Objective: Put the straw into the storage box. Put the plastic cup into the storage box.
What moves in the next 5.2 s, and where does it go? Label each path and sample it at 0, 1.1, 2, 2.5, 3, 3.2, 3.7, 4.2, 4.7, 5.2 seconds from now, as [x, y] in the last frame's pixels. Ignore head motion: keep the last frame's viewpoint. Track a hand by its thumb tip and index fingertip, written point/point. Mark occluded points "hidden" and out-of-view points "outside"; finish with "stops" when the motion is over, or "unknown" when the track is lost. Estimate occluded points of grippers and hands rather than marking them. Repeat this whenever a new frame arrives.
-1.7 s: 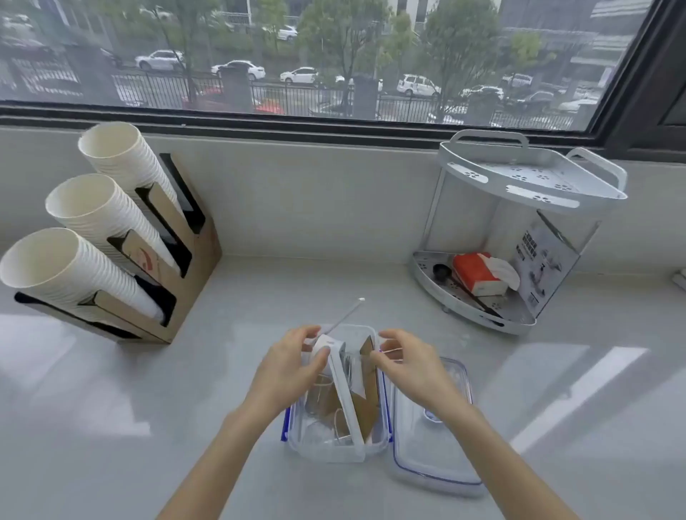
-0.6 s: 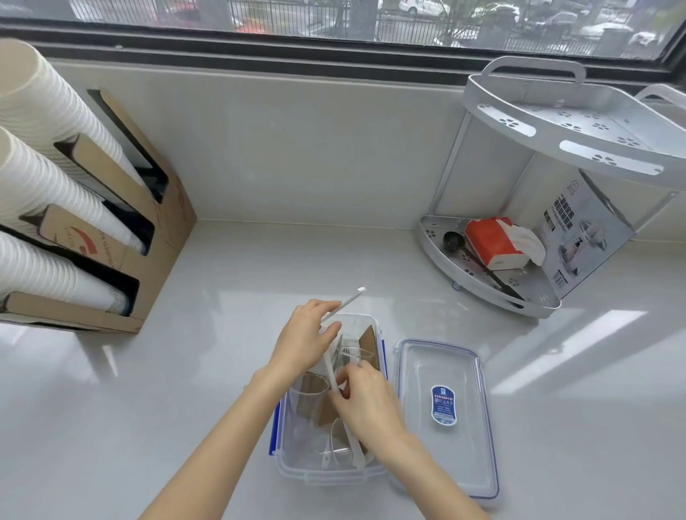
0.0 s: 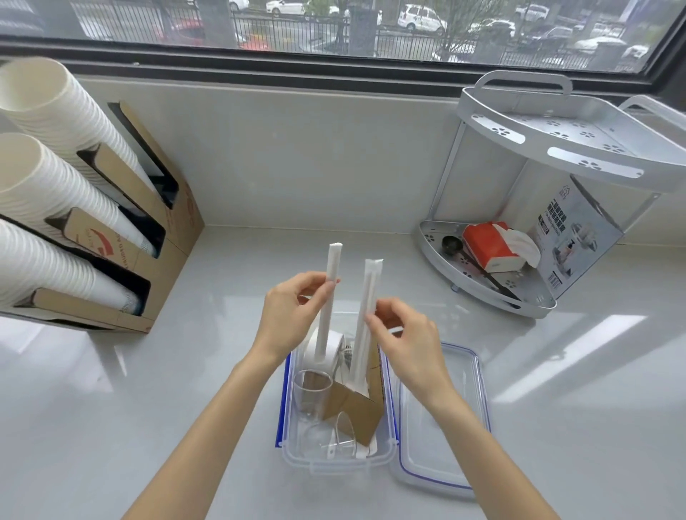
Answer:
white paper-wrapped straw: [328, 300] [383, 405] [353, 443] stops
white paper-wrapped straw: [366, 324] [374, 412] [344, 445] stops
small clear plastic cup: [312, 392] [316, 396] [314, 393] [314, 391] [301, 383] [298, 385] [303, 393] [306, 407] [342, 409] [334, 440]
small clear plastic cup: [352, 361] [352, 361] [348, 364] [325, 341] [301, 379] [297, 381] [302, 388] [305, 402] [344, 403] [334, 434]
small clear plastic cup: [329, 437] [329, 437] [329, 437] [329, 437] [329, 437] [326, 436] [347, 337] [309, 388] [346, 393] [334, 427]
brown cardboard sleeve: [353, 409] [353, 409] [353, 409] [353, 409] [353, 409] [353, 409] [353, 409] [353, 409] [353, 409] [325, 392]
left hand: [333, 283]/[339, 280] [325, 371]/[329, 364] [313, 393]/[312, 384] [321, 390]/[304, 364] [310, 386]/[290, 343] [305, 385]/[287, 344] [310, 387]/[293, 346] [321, 396]/[304, 362] [308, 380]/[309, 357] [317, 378]/[329, 352]
right hand: [365, 311]/[361, 308] [377, 376]/[381, 383] [355, 349]/[346, 338] [342, 337]/[334, 331] [334, 387]/[338, 385] [329, 422]/[334, 419] [372, 331]/[364, 331] [319, 378]/[309, 369] [350, 380]/[345, 375] [330, 416]/[324, 409]

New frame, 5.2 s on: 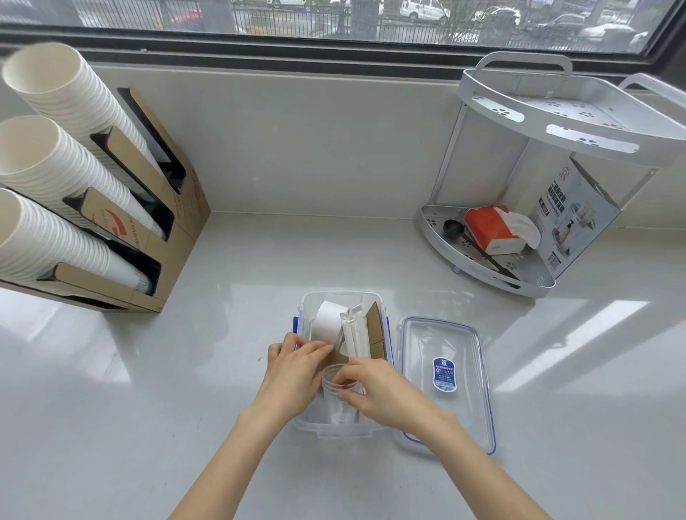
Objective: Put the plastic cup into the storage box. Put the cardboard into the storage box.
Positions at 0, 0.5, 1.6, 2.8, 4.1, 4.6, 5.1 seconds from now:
white paper-wrapped straw: [361, 345] [361, 345] [361, 345] [326, 359] [355, 389] stops
white paper-wrapped straw: [350, 347] [350, 347] [350, 347] [321, 370] [350, 393] stops
small clear plastic cup: [340, 399] [327, 399] [327, 399] [327, 399] [350, 386] [345, 395] [334, 388]
small clear plastic cup: [340, 393] [327, 395] [327, 395] [327, 395] [350, 382] [345, 391] [334, 384]
brown cardboard sleeve: [330, 362] [326, 370] [307, 289] [267, 348] [304, 369] [308, 367] [307, 350]
brown cardboard sleeve: [376, 333] [375, 340] [382, 280] [272, 347] [306, 369] [310, 367] [310, 349]
left hand: [323, 351]/[334, 328] [328, 352]/[331, 346] [288, 304]/[290, 301] [255, 335]/[259, 358] [296, 353]/[294, 344] [310, 363]/[300, 331] [347, 400]/[337, 397]
right hand: [336, 384]/[330, 379] [378, 336]/[391, 317] [393, 288]/[394, 276] [327, 373]/[320, 351] [374, 369]/[354, 352] [361, 378]/[347, 368] [346, 350]/[345, 358]

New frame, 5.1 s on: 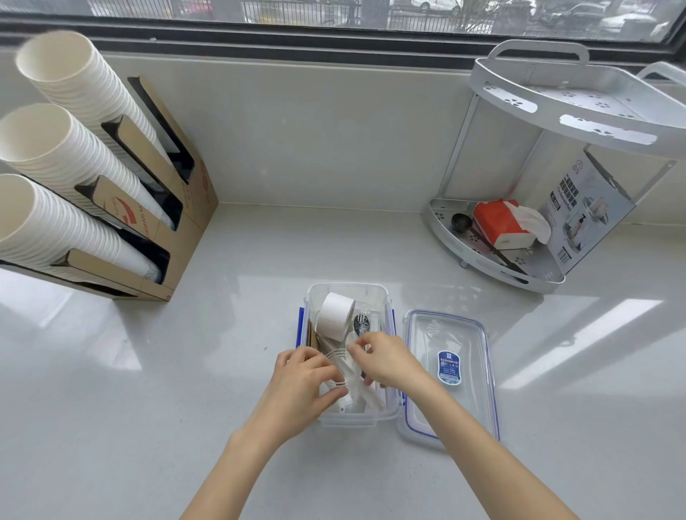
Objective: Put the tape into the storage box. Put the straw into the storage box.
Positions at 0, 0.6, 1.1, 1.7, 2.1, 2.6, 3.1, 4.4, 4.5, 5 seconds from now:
white paper-wrapped straw: [358, 381] [358, 381] [358, 381] [353, 354] [349, 337] [395, 316] [408, 312] [383, 318] [378, 311] [365, 346]
white paper-wrapped straw: [353, 385] [353, 385] [353, 385] [349, 359] [346, 342] [386, 324] [399, 319] [376, 323] [374, 318] [360, 351]
small clear plastic cup: [339, 376] [333, 366] [331, 368] [324, 358] [325, 359] [335, 386] hidden hidden hidden hidden
small clear plastic cup: [339, 372] [333, 362] [331, 364] [324, 353] [325, 354] [335, 381] hidden hidden hidden hidden
small clear plastic cup: [339, 368] [333, 358] [330, 360] [324, 348] [325, 349] [335, 375] hidden hidden hidden hidden
left hand: [351, 389]/[341, 387] [343, 375]/[336, 377] [342, 377]/[336, 380] [326, 354]/[324, 354] [328, 343]/[323, 349] [339, 353]/[332, 352] [372, 382]/[381, 364] [373, 329]/[389, 331] [377, 315]/[393, 320] [370, 329]/[382, 329]
right hand: [351, 341]/[350, 349] [335, 315]/[338, 311] [337, 310]/[335, 307] [351, 368]/[354, 346] [368, 345]/[368, 356] [410, 335]/[405, 353] [422, 336]/[414, 348] [384, 340]/[367, 321] [378, 332]/[366, 313] [358, 338]/[353, 319]

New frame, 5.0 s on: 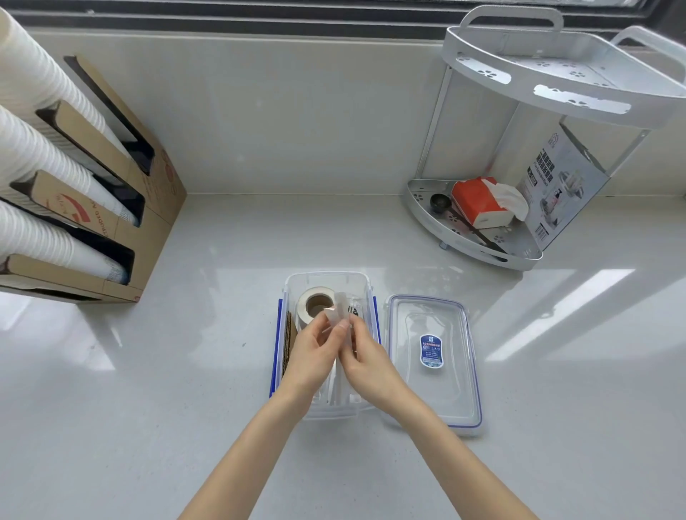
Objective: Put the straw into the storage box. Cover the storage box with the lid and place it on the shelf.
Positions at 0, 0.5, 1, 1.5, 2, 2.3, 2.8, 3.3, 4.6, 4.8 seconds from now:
white paper-wrapped straw: [343, 338] [348, 343] [354, 346] [358, 358] [361, 351] [361, 351] [361, 351] [361, 351] hidden hidden
white paper-wrapped straw: [338, 343] [344, 345] [351, 350] [354, 361] [354, 354] [354, 354] [354, 354] [354, 354] hidden hidden
clear lid with blue trim: [433, 360] [433, 360] [433, 360] [433, 360] [433, 360] [433, 360] [433, 360] [434, 361] [414, 326] [369, 330]
left hand: [348, 319]/[359, 319] [349, 327]/[354, 329] [355, 310]/[353, 316] [358, 336]/[364, 327] [327, 353]/[333, 341] [325, 347]/[333, 330] [342, 332]/[348, 311] [433, 349]/[422, 318] [397, 337]/[378, 300] [349, 342]/[331, 308]
right hand: [336, 330]/[330, 310] [353, 338]/[345, 338] [377, 318]/[371, 302] [378, 323]/[370, 311] [380, 333]/[370, 317] [378, 345]/[375, 321] [386, 343]/[384, 322] [454, 358]/[456, 333] [464, 337]/[454, 324] [422, 343]/[418, 351]

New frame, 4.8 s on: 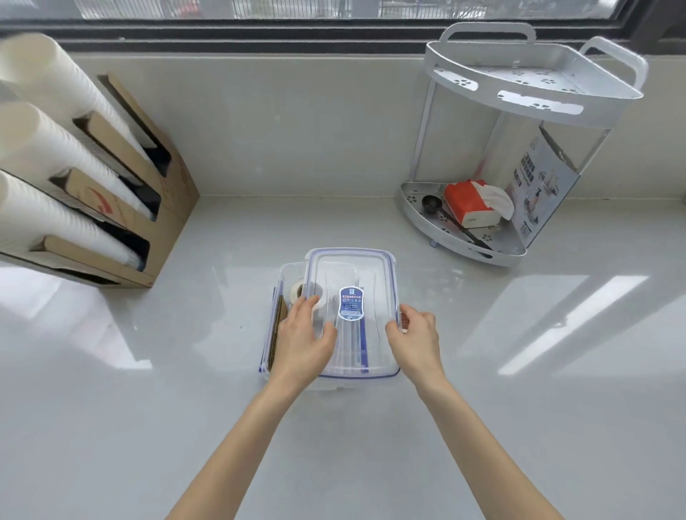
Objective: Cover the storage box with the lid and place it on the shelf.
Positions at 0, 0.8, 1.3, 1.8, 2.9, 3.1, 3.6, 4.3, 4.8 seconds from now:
white tape roll: [307, 295] [307, 295] [307, 295] [307, 295] [307, 295] [307, 295] [309, 295] [345, 232] hidden
clear lid with blue trim: [350, 312] [315, 318] [316, 318] [316, 319] [316, 319] [316, 318] [316, 320] [369, 253] [486, 73]
clear storage box with blue latches: [314, 328] [314, 328] [314, 328] [314, 328] [314, 328] [314, 328] [315, 331] [371, 267] [482, 111]
left hand: [327, 318]/[314, 290] [280, 326]/[271, 299] [277, 326]/[272, 304] [279, 324]/[271, 303] [276, 327]/[265, 312] [275, 326]/[266, 309] [279, 329]/[270, 316] [320, 259]/[328, 265] [429, 93]/[429, 109]
right hand: [396, 323]/[392, 330] [352, 324]/[360, 306] [347, 325]/[366, 315] [349, 325]/[363, 317] [352, 324]/[360, 320] [352, 323]/[359, 321] [344, 332]/[370, 319] [423, 257]/[411, 257] [570, 68]/[550, 70]

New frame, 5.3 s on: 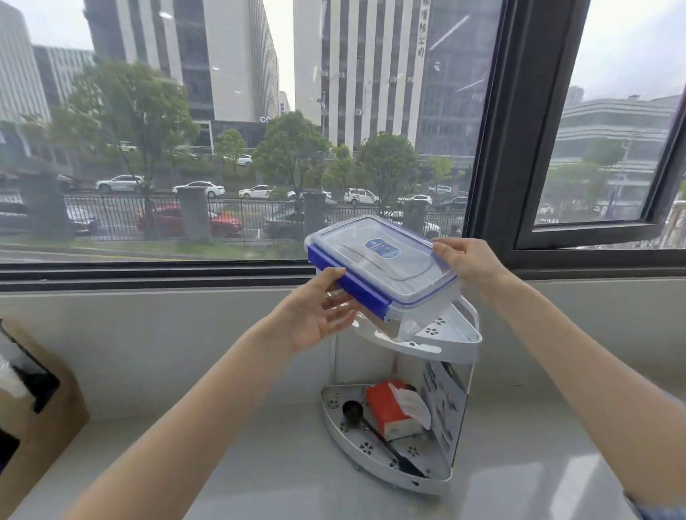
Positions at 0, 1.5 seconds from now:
clear lid with blue trim: [382, 255] [389, 284]
clear storage box with blue latches: [383, 279] [390, 301]
left hand: [351, 271]/[354, 283] [349, 288]/[353, 293]
right hand: [433, 243]/[431, 240] [423, 264]/[415, 265]

